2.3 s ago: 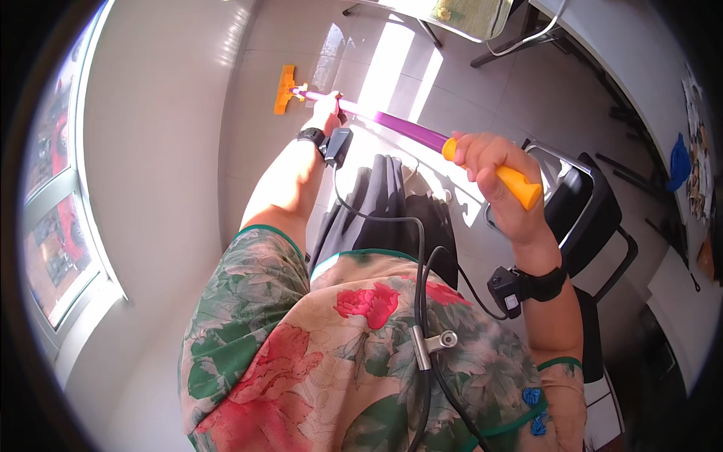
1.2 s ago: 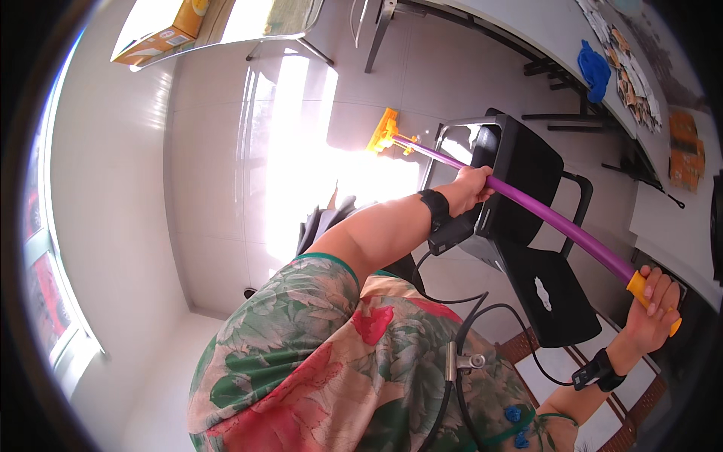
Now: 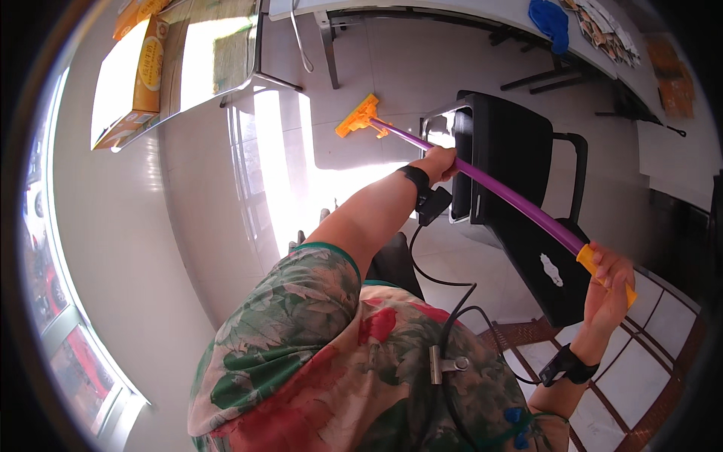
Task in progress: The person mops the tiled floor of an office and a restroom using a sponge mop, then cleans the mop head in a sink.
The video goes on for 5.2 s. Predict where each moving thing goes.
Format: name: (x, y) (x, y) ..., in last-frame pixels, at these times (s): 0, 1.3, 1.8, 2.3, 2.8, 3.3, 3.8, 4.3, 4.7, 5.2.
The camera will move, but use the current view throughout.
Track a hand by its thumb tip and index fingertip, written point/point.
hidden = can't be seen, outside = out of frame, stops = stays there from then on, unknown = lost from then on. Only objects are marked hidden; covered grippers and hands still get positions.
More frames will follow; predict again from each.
sponge mop with purple handle and orange head: (469, 171) (374, 59) (370, 66) (416, 141) (445, 208) (444, 242) (437, 253) (435, 265) (422, 229) (409, 122)
black office chair with armrests: (514, 186) (514, 194) (517, 201) (501, 305) (481, 341) stops
left hand: (454, 153)/(457, 163) (393, 76)/(380, 92) (382, 79)/(383, 81) (420, 137)/(423, 138) (450, 195)/(439, 190) (448, 226)/(443, 229) (424, 231)/(422, 236) (434, 234)/(427, 237) (428, 211)/(424, 213) (407, 107)/(406, 109)
right hand: (624, 274)/(609, 277) (581, 285)/(579, 286) (575, 303)/(578, 299) (542, 393)/(552, 383) (497, 431)/(506, 425) (542, 380)/(545, 365) (491, 359)/(479, 355) (461, 383)/(472, 365) (428, 352)/(424, 339) (420, 224)/(415, 208)

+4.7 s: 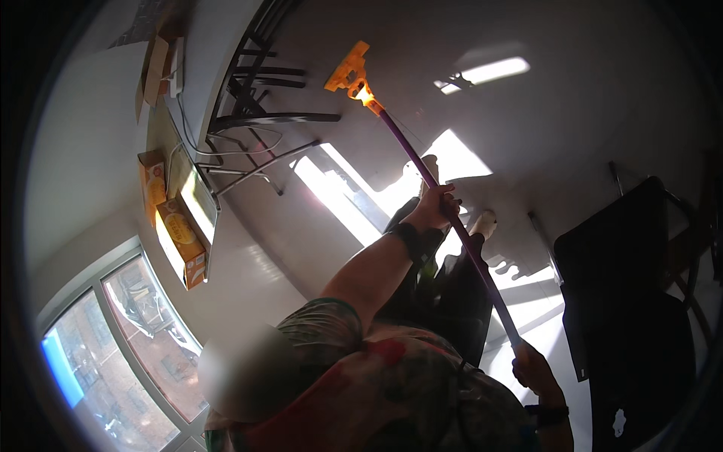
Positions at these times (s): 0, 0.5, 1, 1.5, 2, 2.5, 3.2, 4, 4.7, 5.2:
sponge mop with purple handle and orange head: (450, 214) (369, 114) (318, 75) (362, 103) (437, 187) (462, 220) (358, 77) (339, 76) (479, 193) (508, 254)
left hand: (452, 184)/(449, 190) (370, 98)/(370, 100) (315, 61)/(316, 64) (366, 94)/(364, 101) (465, 210)/(452, 220) (490, 254)/(489, 254) (381, 75)/(386, 75) (343, 80)/(353, 82) (488, 183)/(490, 196) (516, 216)/(519, 219)
right hand: (513, 363)/(513, 343) (431, 214)/(430, 194) (328, 94)/(334, 87) (399, 154)/(399, 142) (511, 332)/(508, 308) (533, 399)/(528, 385) (496, 33)/(501, 49) (389, 32)/(389, 40) (585, 314)/(578, 295) (577, 436)/(604, 400)

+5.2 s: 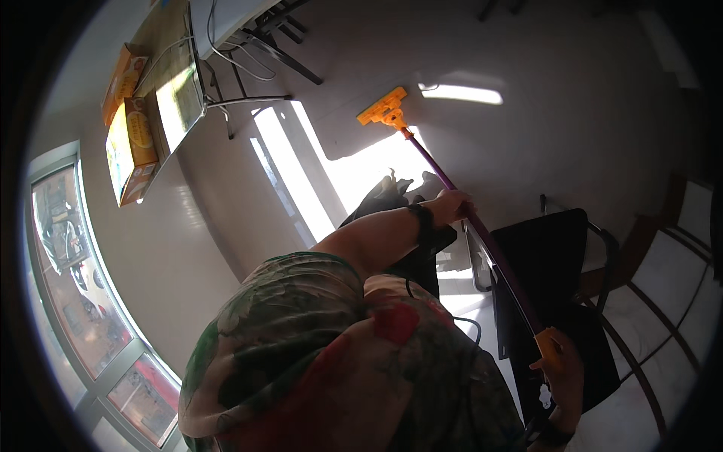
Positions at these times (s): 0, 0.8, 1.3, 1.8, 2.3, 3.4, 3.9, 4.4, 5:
sponge mop with purple handle and orange head: (472, 217) (348, 116) (483, 70) (593, 25) (584, 7) (617, 70) (520, 5) (531, 21) (576, 77)
left hand: (473, 199)/(474, 202) (338, 125)/(343, 127) (446, 94)/(450, 102) (575, 40)/(578, 45) (553, 21)/(554, 25) (599, 81)/(598, 84) outside (505, 14)/(500, 20) (550, 75)/(546, 82)
right hand: (541, 357)/(555, 329) (409, 74)/(433, 78) (629, 32)/(636, 49) unknown

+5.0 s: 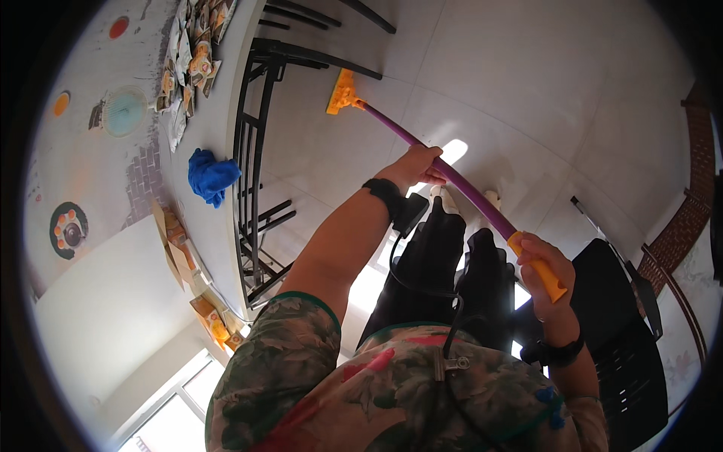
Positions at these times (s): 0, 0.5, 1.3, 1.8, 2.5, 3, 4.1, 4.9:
sponge mop with purple handle and orange head: (443, 167) (483, 207) (475, 181) (510, 217) (546, 214) (394, 171) (313, 116) (353, 117)
left hand: (440, 149)/(443, 163) (478, 187)/(481, 204) (447, 153)/(448, 159) (489, 192)/(491, 204) (537, 195)/(536, 198) (386, 162)/(388, 160) (303, 115)/(304, 117) (357, 116)/(356, 123)
right hand: (527, 266)/(527, 244) (568, 326)/(569, 312) (561, 280)/(562, 266) (589, 319)/(592, 308) (669, 346)/(670, 335) (507, 266)/(503, 239) (339, 110)/(336, 110) (404, 148)/(402, 141)

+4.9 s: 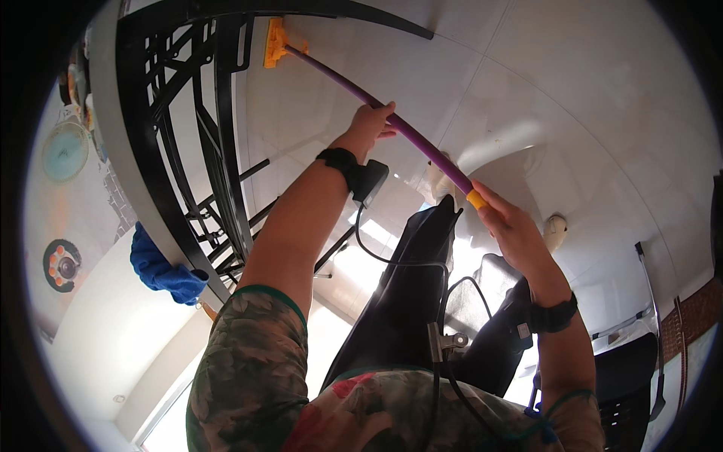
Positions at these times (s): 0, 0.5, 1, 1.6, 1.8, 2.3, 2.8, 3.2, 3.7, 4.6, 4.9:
sponge mop with purple handle and orange head: (390, 116) (523, 260) (498, 255) (300, 178) (301, 174) (387, 186) (566, 330) (592, 390) (541, 427) hidden hidden
left hand: (393, 104)/(391, 115) (555, 285)/(542, 290) (527, 275)/(529, 270) (294, 166)/(294, 167) (295, 164)/(295, 164) (374, 157)/(387, 166) (573, 295)/(564, 315) (606, 356)/(586, 367) (551, 262)/(549, 266) unknown
right hand: (484, 210)/(480, 187) (579, 414)/(587, 390) (578, 413)/(598, 380) (325, 202)/(324, 188) (319, 195)/(322, 180) (490, 288)/(491, 253) (586, 450)/(598, 428) unknown

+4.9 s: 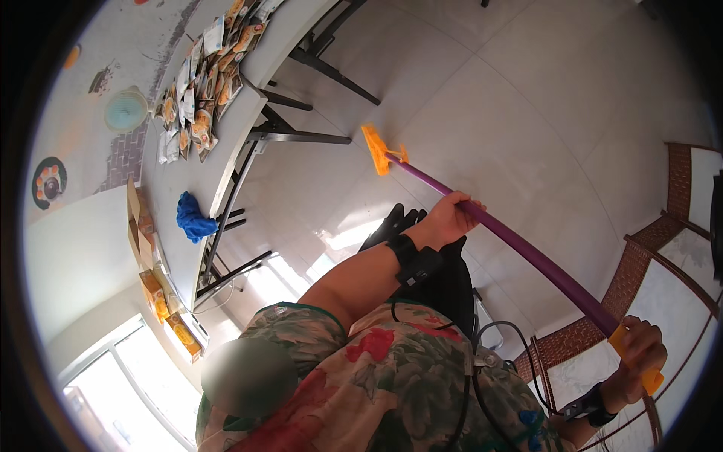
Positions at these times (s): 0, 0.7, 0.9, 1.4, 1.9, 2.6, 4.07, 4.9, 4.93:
sponge mop with purple handle and orange head: (486, 220) (367, 127) (348, 125) (334, 118) (371, 145) (373, 150) (420, 200) (348, 147) (346, 145)
left hand: (467, 197)/(472, 199) (360, 120)/(361, 120) (344, 117)/(345, 118) (333, 104)/(333, 107) (374, 138)/(364, 136) (374, 140)/(363, 142) (430, 195)/(412, 189) (352, 138)/(329, 130) (350, 136)/(329, 129)
right hand: (633, 387)/(632, 370) (480, 229)/(484, 208) (431, 209)/(426, 178) (364, 164)/(367, 141) (423, 213)/(427, 187) (435, 222)/(438, 204) (492, 324)/(498, 297) (415, 234)/(414, 213) (412, 230)/(411, 211)

